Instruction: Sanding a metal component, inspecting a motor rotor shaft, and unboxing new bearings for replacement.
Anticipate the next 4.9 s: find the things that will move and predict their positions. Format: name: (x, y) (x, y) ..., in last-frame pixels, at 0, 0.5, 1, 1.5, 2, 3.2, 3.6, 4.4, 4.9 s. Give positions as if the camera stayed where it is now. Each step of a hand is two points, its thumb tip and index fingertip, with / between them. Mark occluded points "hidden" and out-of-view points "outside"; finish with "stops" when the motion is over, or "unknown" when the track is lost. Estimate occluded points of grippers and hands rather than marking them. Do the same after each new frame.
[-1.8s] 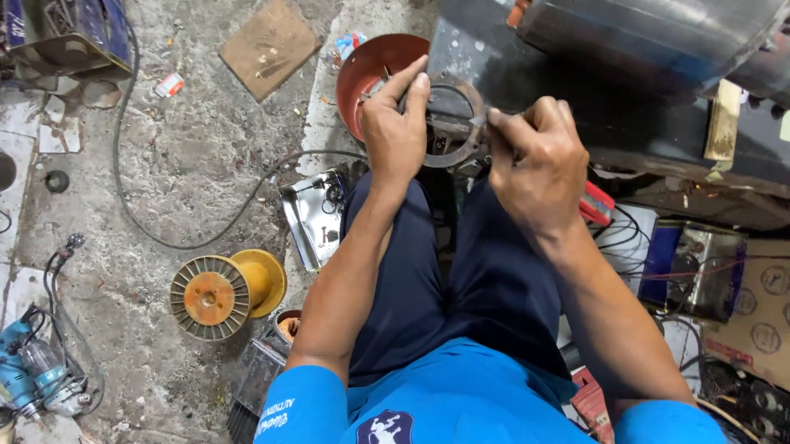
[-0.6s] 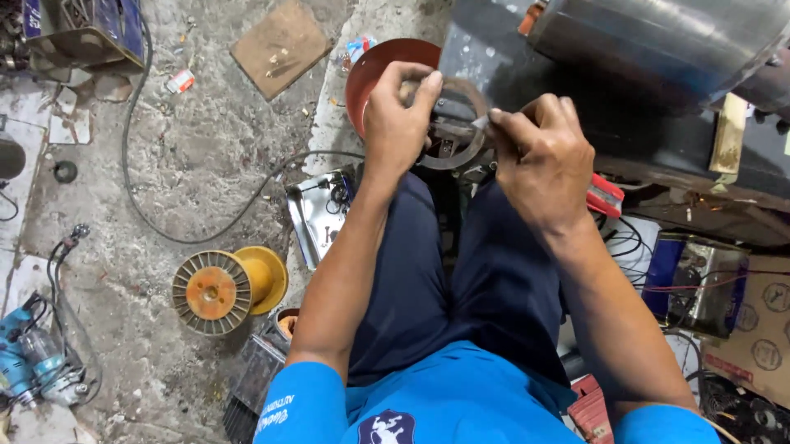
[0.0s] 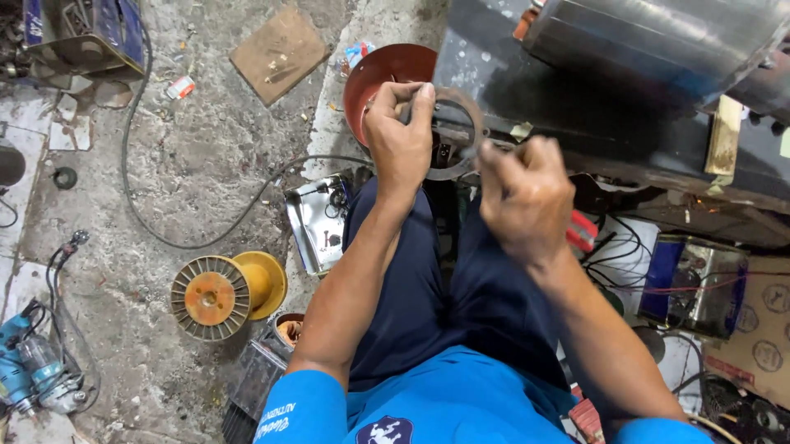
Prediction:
flat metal ring: (442, 133) (449, 136) (444, 123) (443, 133) (445, 134) (447, 126) (448, 126) (448, 133) (451, 116)
red utility knife: (578, 229) (564, 246) (598, 221) (592, 218) (580, 231) (595, 215) (575, 231) (568, 243) (601, 206)
left hand: (427, 86)/(426, 95) (429, 90)/(429, 96) (406, 86)/(412, 89) (426, 77)/(420, 100) (424, 79)/(421, 98) (410, 86)/(412, 95) (426, 77)/(421, 104) (420, 85)/(417, 111) (409, 87)/(409, 96)
right hand: (477, 153)/(483, 148) (473, 170)/(475, 163) (509, 129)/(515, 116) (487, 135)/(494, 131) (477, 153)/(480, 152) (492, 138)/(497, 125) (480, 155)/(474, 153) (472, 165)/(479, 160) (505, 122)/(502, 112)

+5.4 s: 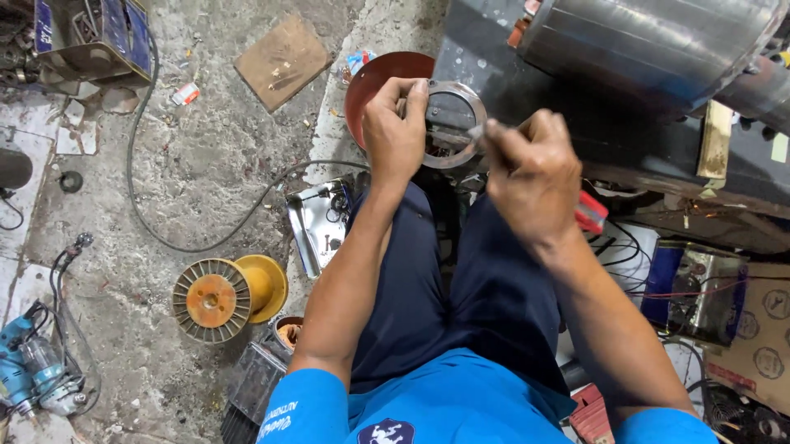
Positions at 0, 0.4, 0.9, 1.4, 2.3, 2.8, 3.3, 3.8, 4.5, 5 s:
red utility knife: (589, 212) (576, 226) (584, 227) (567, 245) (593, 209) (579, 232) (575, 240) (567, 243) (571, 241) (579, 233)
left hand: (421, 82)/(428, 92) (416, 85)/(424, 98) (411, 93)/(419, 101) (409, 94)/(416, 96) (433, 80)/(422, 100) (428, 81)/(420, 108) stops
right hand: (481, 134)/(490, 131) (477, 141)/(486, 146) (494, 140)/(498, 125) (467, 180)/(463, 180) (492, 130)/(497, 116) (467, 159)/(473, 151) (474, 162)/(476, 152) (469, 159)/(474, 153) (473, 170)/(468, 162) (479, 151)/(494, 166)

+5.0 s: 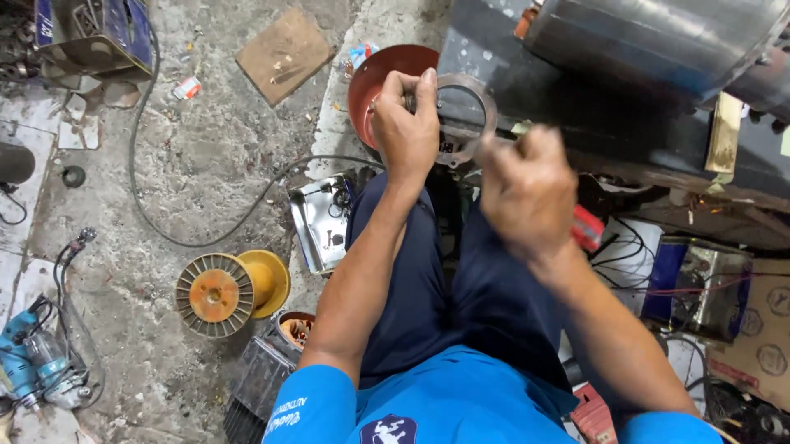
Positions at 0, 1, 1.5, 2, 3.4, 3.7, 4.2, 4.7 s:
red utility knife: (585, 228) (612, 198) (606, 213) (596, 227) (601, 218) (579, 239) (579, 239) (611, 219)
left hand: (428, 71)/(425, 98) (458, 66)/(433, 78) (452, 64)/(432, 83) (449, 64)/(429, 86) (447, 65)/(430, 79) stops
right hand: (485, 144)/(499, 160) (495, 130)/(503, 113) (494, 136)/(504, 131) (492, 138)/(501, 136) (502, 130)/(501, 128) (480, 153)/(477, 151) (477, 153)/(476, 150) (507, 129)/(508, 124)

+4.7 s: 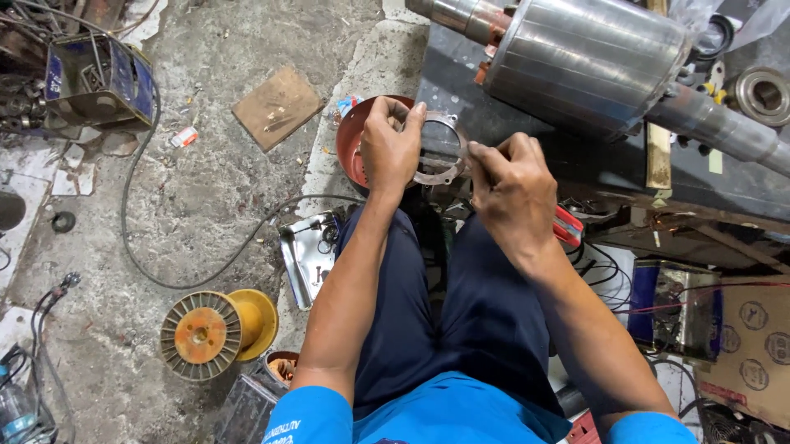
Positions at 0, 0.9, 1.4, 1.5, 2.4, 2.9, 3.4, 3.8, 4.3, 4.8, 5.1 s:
flat metal ring: (433, 148) (433, 149) (435, 148) (435, 148) (434, 146) (439, 146) (434, 183) (427, 188) (415, 190) (417, 191) (411, 187)
red utility knife: (567, 227) (556, 233) (569, 231) (557, 238) (564, 220) (489, 193) (497, 191) (493, 189) (542, 245) (547, 241) (535, 256)
left hand: (420, 106)/(408, 118) (420, 108)/(408, 119) (420, 107)/(408, 120) (420, 106)/(408, 119) (411, 114)/(403, 121) (409, 127)/(409, 117) (408, 152)/(417, 145) (380, 161)/(435, 132) (356, 159)/(421, 135) (370, 164)/(424, 144) (364, 167)/(413, 138)
right hand: (472, 156)/(473, 151) (463, 166)/(461, 160) (475, 162)/(476, 156) (460, 180)/(459, 177) (464, 172)/(475, 157) (457, 187)/(462, 165) (459, 189)/(466, 168) (451, 186)/(469, 169) (465, 181)/(468, 181) (462, 187)/(471, 193) (448, 204)/(460, 217)

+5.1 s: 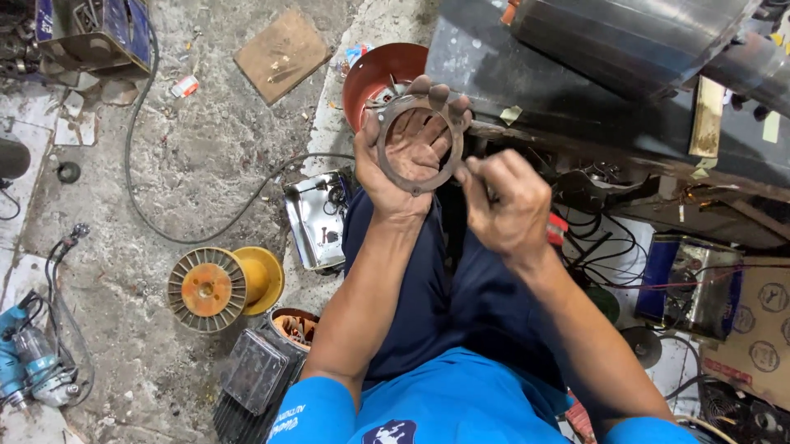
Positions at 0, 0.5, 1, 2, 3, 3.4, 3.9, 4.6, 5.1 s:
red utility knife: (554, 227) (566, 219) (540, 244) (452, 211) (399, 192) (396, 178) (400, 159) (404, 155) (409, 152)
left hand: (367, 117)/(425, 85) (374, 119)/(433, 89) (368, 124)/(420, 86) (361, 117)/(414, 82) (380, 114)/(418, 90) (384, 124)/(424, 102) (385, 127)/(427, 98) stops
right hand: (461, 164)/(473, 179) (472, 155)/(488, 172) (453, 179)/(463, 193) (427, 222)/(433, 182) (422, 211)/(398, 187) (417, 198)/(393, 170) (412, 179)/(398, 154) (413, 173)/(403, 146) (422, 170)/(410, 143)

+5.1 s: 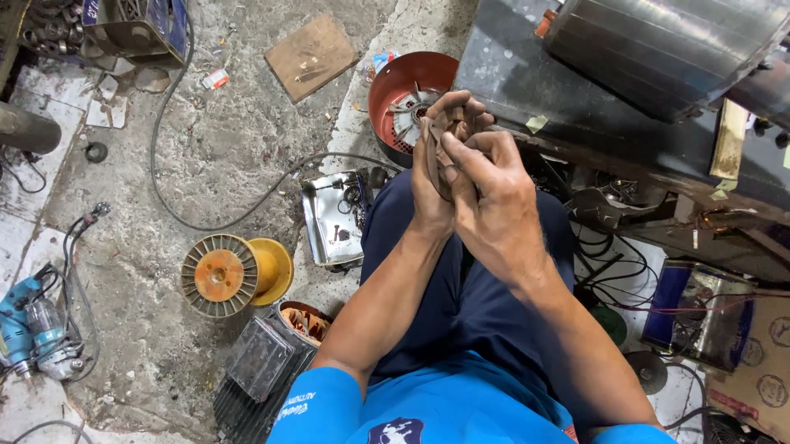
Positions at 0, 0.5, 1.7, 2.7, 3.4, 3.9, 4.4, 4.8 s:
flat metal ring: (443, 150) (444, 153) (447, 140) (447, 143) (487, 136) (510, 110) stops
red utility knife: (442, 148) (444, 145) (483, 165) (477, 165) (554, 162) (621, 215) (600, 218) (602, 216)
left hand: (419, 122)/(461, 97) (424, 123)/(464, 97) (394, 130)/(449, 80) (399, 134)/(450, 84) (477, 135)/(518, 84) (505, 111)/(541, 65) (499, 118)/(536, 71) (504, 123)/(541, 77)
right hand: (453, 167)/(443, 140) (455, 163)/(448, 137) (491, 194)/(489, 158) (489, 189)/(484, 155) (540, 159)/(549, 135) (535, 132)/(538, 118) (498, 152)/(495, 140) (513, 141)/(514, 128)

